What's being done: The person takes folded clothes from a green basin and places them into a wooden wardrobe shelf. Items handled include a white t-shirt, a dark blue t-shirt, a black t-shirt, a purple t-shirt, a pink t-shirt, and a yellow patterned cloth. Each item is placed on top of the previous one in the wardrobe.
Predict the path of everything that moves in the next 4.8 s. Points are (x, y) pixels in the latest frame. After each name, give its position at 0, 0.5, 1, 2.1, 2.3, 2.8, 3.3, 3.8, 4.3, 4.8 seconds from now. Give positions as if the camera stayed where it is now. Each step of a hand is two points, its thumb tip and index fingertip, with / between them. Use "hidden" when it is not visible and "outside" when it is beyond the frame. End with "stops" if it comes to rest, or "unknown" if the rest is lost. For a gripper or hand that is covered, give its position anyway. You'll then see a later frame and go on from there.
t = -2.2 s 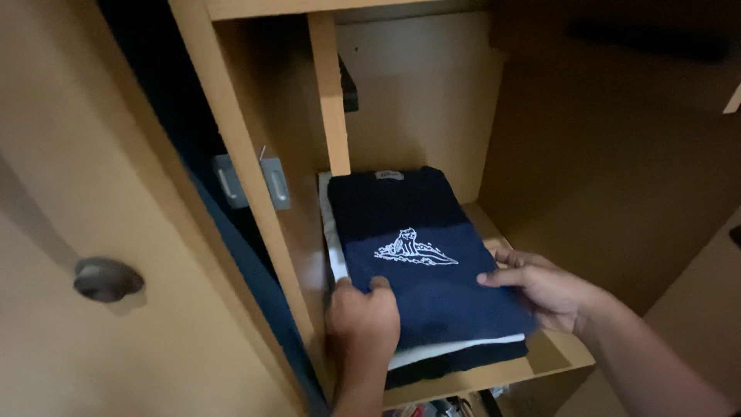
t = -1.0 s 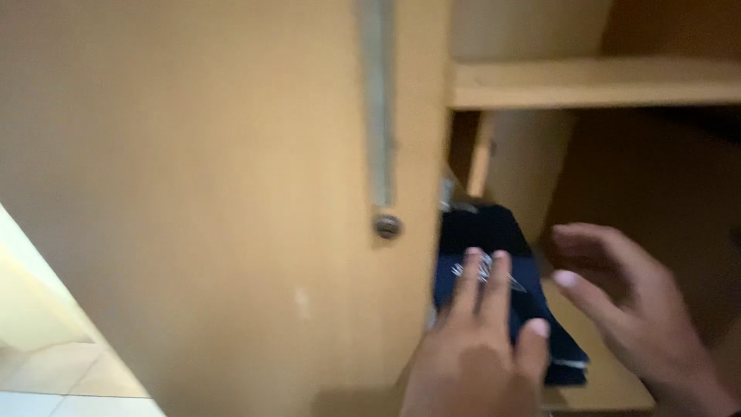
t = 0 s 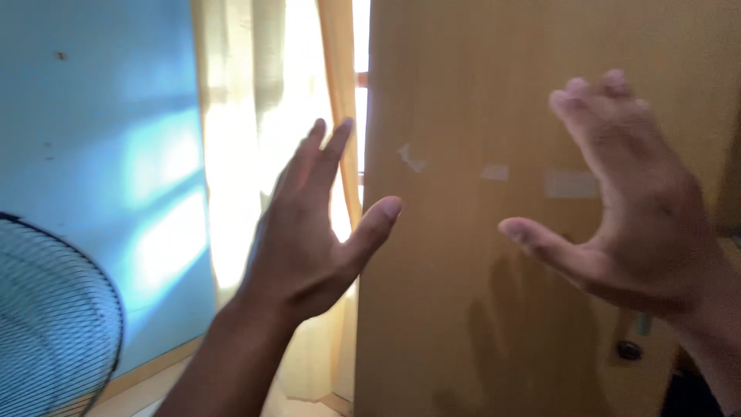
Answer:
left hand: (395, 206)/(343, 127) (269, 231)/(196, 129) (242, 271)/(174, 177) outside outside outside outside outside outside outside
right hand: (513, 225)/(563, 101) (343, 238)/(375, 121) (312, 264)/(332, 164) outside outside outside outside outside outside outside

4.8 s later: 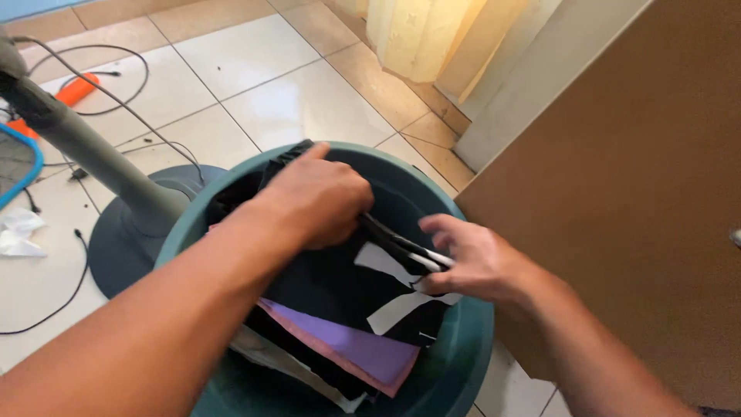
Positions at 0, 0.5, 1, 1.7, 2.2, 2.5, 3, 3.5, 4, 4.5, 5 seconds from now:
black t-shirt with white chevron print: (342, 269) (344, 269) (426, 295) outside hidden hidden hidden hidden outside outside outside
left hand: (342, 213)/(349, 216) (313, 226)/(305, 213) (410, 265)/(397, 228) (588, 346)/(563, 285) unknown
right hand: (429, 287)/(423, 234) (376, 242)/(383, 237) (419, 246)/(433, 247) outside unknown

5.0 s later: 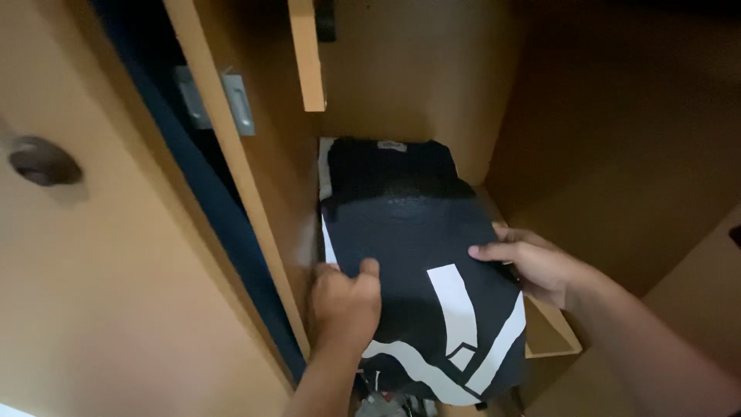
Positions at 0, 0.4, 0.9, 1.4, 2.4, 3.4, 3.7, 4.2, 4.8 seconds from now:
black t-shirt with white chevron print: (426, 284) (451, 262) (415, 216) (414, 215) (414, 224) stops
left hand: (372, 263)/(345, 273) (376, 221)/(363, 202) (368, 198)/(357, 205) (363, 246)/(344, 254) (404, 326)/(424, 255) unknown
right hand: (475, 250)/(474, 235) (498, 217)/(485, 187) (449, 191)/(471, 195) (480, 246)/(479, 256) (478, 269)/(485, 223) outside/(455, 346) unknown

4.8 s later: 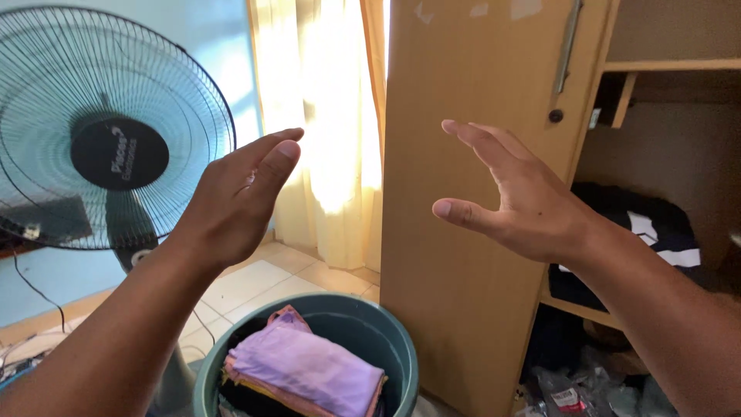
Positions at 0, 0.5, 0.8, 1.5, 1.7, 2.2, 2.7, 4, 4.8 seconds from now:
purple t-shirt: (307, 368) (307, 368) (307, 368) (307, 368) (307, 368) (306, 366) (311, 362) (312, 340) (341, 304)
left hand: (288, 146)/(299, 139) (254, 238)/(263, 230) (247, 290)/(244, 283) (260, 355)/(234, 345) (260, 355)/(232, 345) (261, 357)/(234, 346) (262, 356)/(234, 345) (288, 311)/(287, 304) (341, 263)/(345, 245)
right hand: (438, 210)/(450, 127) (341, 264)/(346, 205) (303, 296)/(307, 245) (295, 349)/(300, 321) (301, 352)/(307, 327) (316, 335)/(341, 347) (332, 339)/(331, 339) (305, 313)/(308, 308) (356, 262)/(348, 252)

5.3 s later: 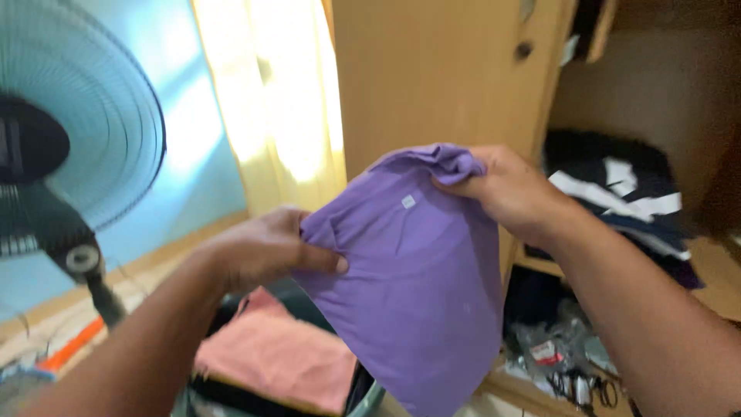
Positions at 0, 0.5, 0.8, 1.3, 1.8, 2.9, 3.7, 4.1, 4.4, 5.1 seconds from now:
purple t-shirt: (411, 278) (498, 254) (547, 250) (594, 238) (659, 240) (627, 241) (658, 212) (628, 182) (620, 195) (619, 196)
left hand: (349, 266)/(341, 259) (434, 128)/(420, 148) (477, 101)/(462, 129) (537, 107)/(521, 129) (606, 145)/(605, 152) (584, 186)/(552, 194) (602, 183)/(586, 182) (594, 165)/(592, 181) (587, 198)/(557, 206) (592, 245)/(555, 195)
right hand: (437, 189)/(430, 177) (582, 115)/(575, 154) (655, 81)/(640, 132) (708, 101)/(696, 144) outside (658, 204)/(665, 229) (709, 201)/(694, 195) (678, 178)/(678, 187) (670, 216)/(672, 236) (670, 243)/(687, 246)

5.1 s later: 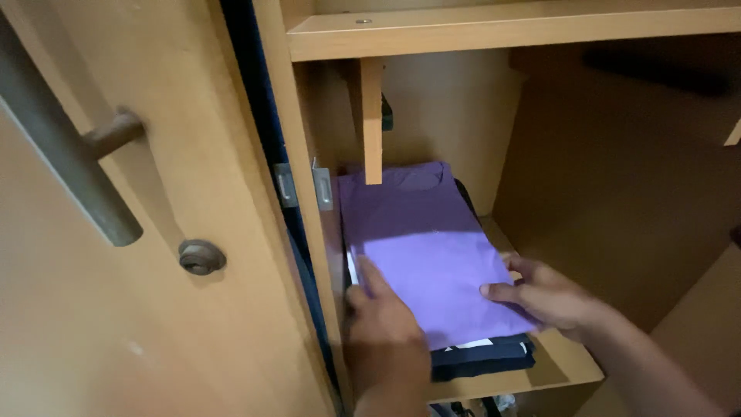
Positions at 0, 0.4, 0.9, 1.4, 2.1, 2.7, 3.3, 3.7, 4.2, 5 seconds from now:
left hand: (417, 326)/(357, 263) (439, 321)/(411, 278) (402, 318)/(371, 294) (426, 294)/(379, 246) unknown
right hand: (490, 286)/(502, 266) (474, 282)/(476, 243) (461, 303)/(472, 259) (484, 283)/(488, 221) unknown

